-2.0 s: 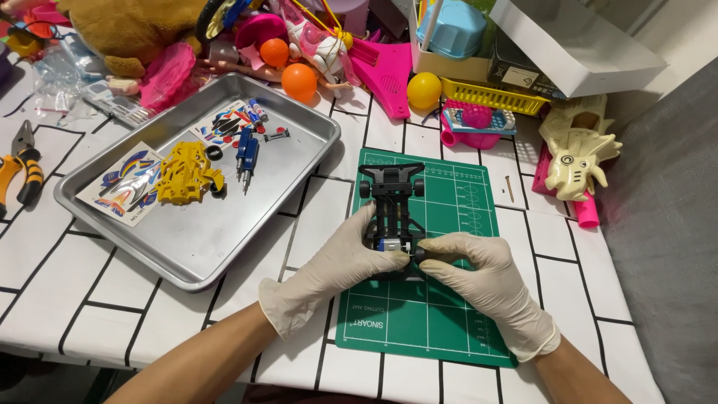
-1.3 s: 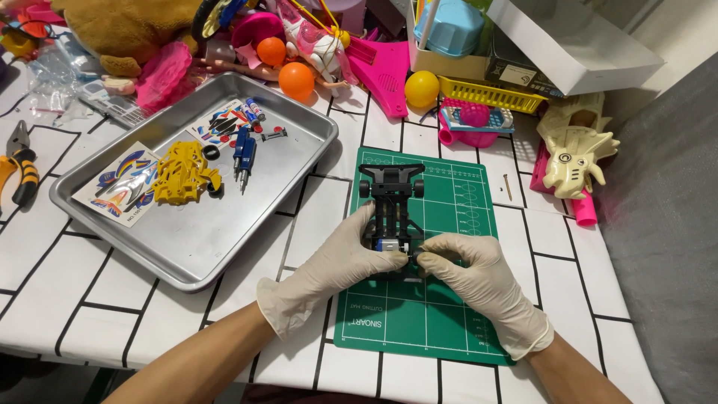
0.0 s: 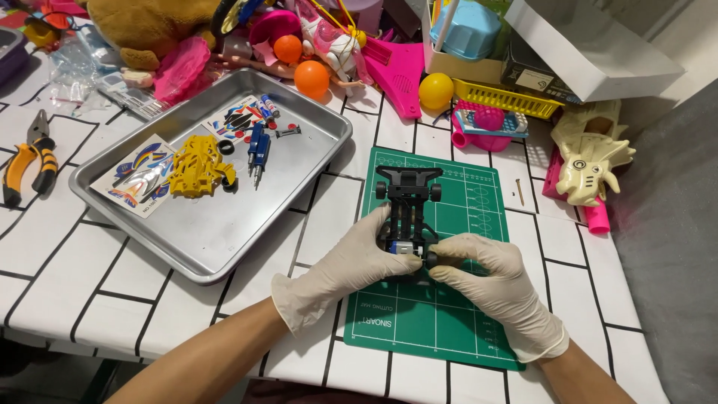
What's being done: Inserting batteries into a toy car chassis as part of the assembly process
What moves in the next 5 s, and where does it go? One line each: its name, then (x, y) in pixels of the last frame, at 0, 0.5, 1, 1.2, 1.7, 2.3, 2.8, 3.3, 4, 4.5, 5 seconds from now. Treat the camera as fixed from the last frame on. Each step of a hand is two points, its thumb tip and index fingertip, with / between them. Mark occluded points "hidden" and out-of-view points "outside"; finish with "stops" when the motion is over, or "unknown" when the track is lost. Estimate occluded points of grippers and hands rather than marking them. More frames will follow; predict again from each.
black toy car chassis: (406, 221) (406, 219) (405, 218) (405, 219) (405, 221) (407, 217) (421, 222) (431, 222) (451, 215) (455, 215) (458, 214)
small black toy wheel with tire: (431, 259) (432, 256) (431, 253) (431, 254) (429, 256) (436, 252) hidden hidden (473, 248) stops
small black toy wheel hub: (230, 184) (230, 184) (230, 184) (230, 184) (230, 184) (230, 184) (230, 184) (230, 184) (231, 181) (231, 179) (355, 194)
left hand: (433, 266)/(418, 226) (430, 264)/(415, 223) (432, 261)/(418, 221) (431, 261)/(415, 223) (429, 259)/(414, 222) (430, 244)/(416, 220) (435, 257)/(431, 224) (435, 269)/(434, 213) (223, 195)/(228, 178) (233, 184)/(232, 177) (354, 206)/(367, 180)
right hand: (427, 266)/(429, 247) (428, 267)/(431, 245) (429, 268)/(435, 243) (427, 271)/(433, 247) (429, 268)/(433, 255) (437, 250)/(441, 237) (427, 247)/(421, 211) (432, 247)/(418, 218) (439, 247)/(440, 214) (442, 245)/(442, 212) (447, 242)/(443, 212)

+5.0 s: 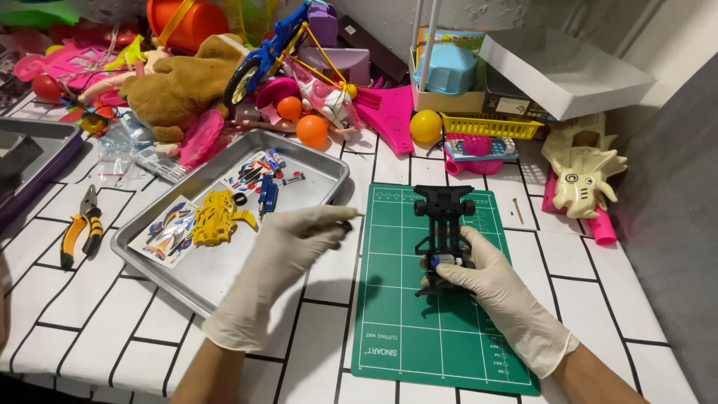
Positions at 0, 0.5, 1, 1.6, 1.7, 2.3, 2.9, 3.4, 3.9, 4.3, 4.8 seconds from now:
small black toy wheel hub: (343, 227) (407, 262) (413, 267) (415, 269) (414, 270) (416, 272) hidden hidden hidden hidden hidden
left hand: (344, 237)/(353, 213) (416, 272)/(408, 233) (416, 278)/(416, 258) (415, 281)/(415, 263) (416, 281)/(417, 262) (417, 284)/(415, 264) (421, 287)/(421, 263) (418, 275)/(418, 260) (417, 277)/(414, 255) stops
right hand: (435, 263)/(432, 235) (431, 270)/(442, 228) (442, 253)/(439, 223) (439, 258)/(435, 229) (438, 257)/(437, 227) (438, 260)/(439, 229) (439, 260)/(437, 228) (440, 256)/(447, 223) (437, 254)/(433, 229) (436, 252)/(431, 228) (446, 283)/(448, 231)

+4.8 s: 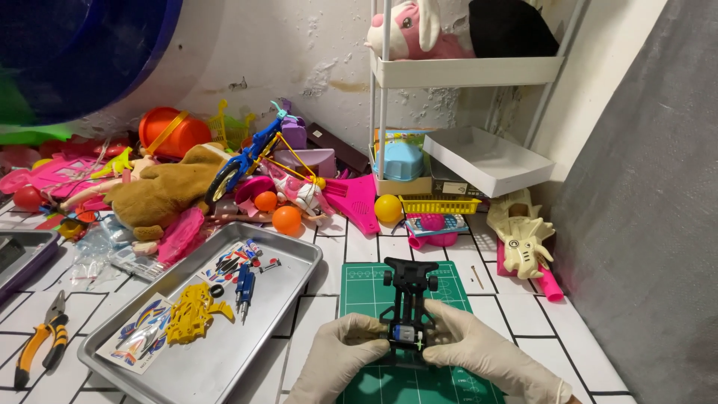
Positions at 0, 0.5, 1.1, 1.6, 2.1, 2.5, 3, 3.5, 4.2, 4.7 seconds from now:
black toy car chassis: (408, 307) (407, 307) (406, 305) (404, 307) (412, 308) (427, 299) (428, 296) (420, 294) (416, 305) (415, 306)
small black toy wheel with tire: hidden hidden hidden hidden (436, 334) (451, 327) (454, 322) (444, 321) (442, 330) (442, 331)
small black toy wheel hub: hidden hidden hidden hidden (390, 335) (407, 334) (410, 328) (400, 327) hidden hidden
black rubber tire ring: (217, 291) (217, 291) (217, 291) (217, 291) (217, 291) (217, 291) (218, 288) (377, 329) (395, 341) (394, 342)
left hand: (389, 345)/(384, 331) (391, 346)/(390, 328) (391, 343)/(389, 328) (384, 337)/(385, 329) (396, 346)/(390, 334) (355, 316)/(350, 295) (216, 297)/(224, 291) (383, 343)/(385, 318) (394, 353)/(392, 334) (394, 357)/(390, 338)
right hand: (419, 352)/(416, 301) (423, 350)/(425, 301) (420, 345)/(407, 303) (418, 349)/(406, 306) (402, 348)/(404, 303) (412, 338)/(421, 293) (415, 333)/(426, 289) (405, 330)/(415, 287) (403, 344)/(412, 296) (401, 346)/(413, 298)

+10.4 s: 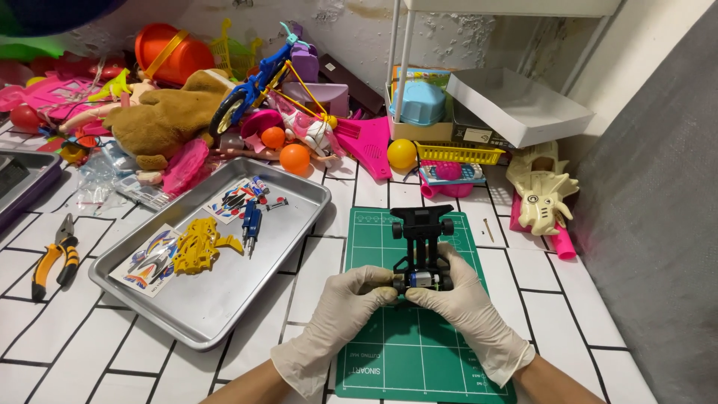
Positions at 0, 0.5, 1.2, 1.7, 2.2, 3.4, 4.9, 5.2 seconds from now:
right hand: (406, 291)/(420, 250) (404, 292)/(419, 254) (407, 285)/(421, 253) (409, 285)/(423, 246) (409, 285)/(423, 246) (405, 291)/(420, 253) (431, 260)/(425, 240) (426, 276)/(412, 258)

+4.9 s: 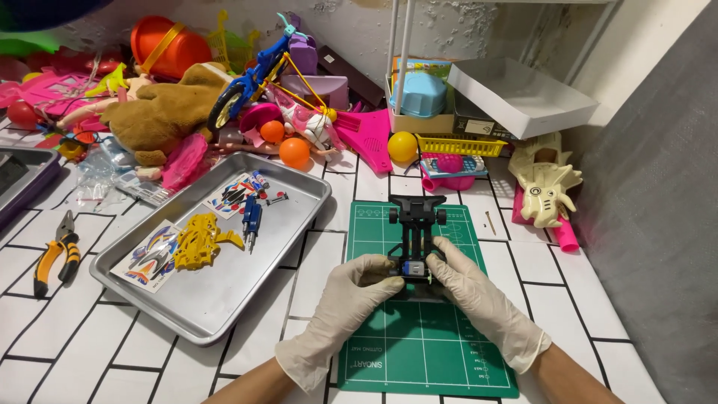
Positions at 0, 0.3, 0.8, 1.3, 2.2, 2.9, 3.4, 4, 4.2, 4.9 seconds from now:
black toy car chassis: (415, 245) (414, 249) (418, 254) (417, 252) (413, 248) (409, 254) (392, 279) (398, 294) stops
black rubber tire ring: (394, 272) (389, 272) (393, 280) (392, 279) (390, 275) (389, 280) (369, 304) (377, 324) stops
left hand: (402, 282)/(396, 267) (394, 280)/(389, 267) (398, 291)/(395, 276) (401, 292)/(395, 273) (397, 285)/(392, 269) (395, 293)/(390, 260) (384, 268)/(388, 264) (413, 277)/(408, 272) (409, 279)/(406, 271) (399, 281)/(404, 272)
right hand: (430, 255)/(425, 234) (425, 271)/(411, 253) (426, 290)/(411, 263) (427, 284)/(413, 262) (435, 275)/(423, 248) (432, 279)/(419, 257) (414, 299)/(399, 281) (404, 277)/(407, 238) (404, 272)/(405, 244) (406, 267)/(404, 261)

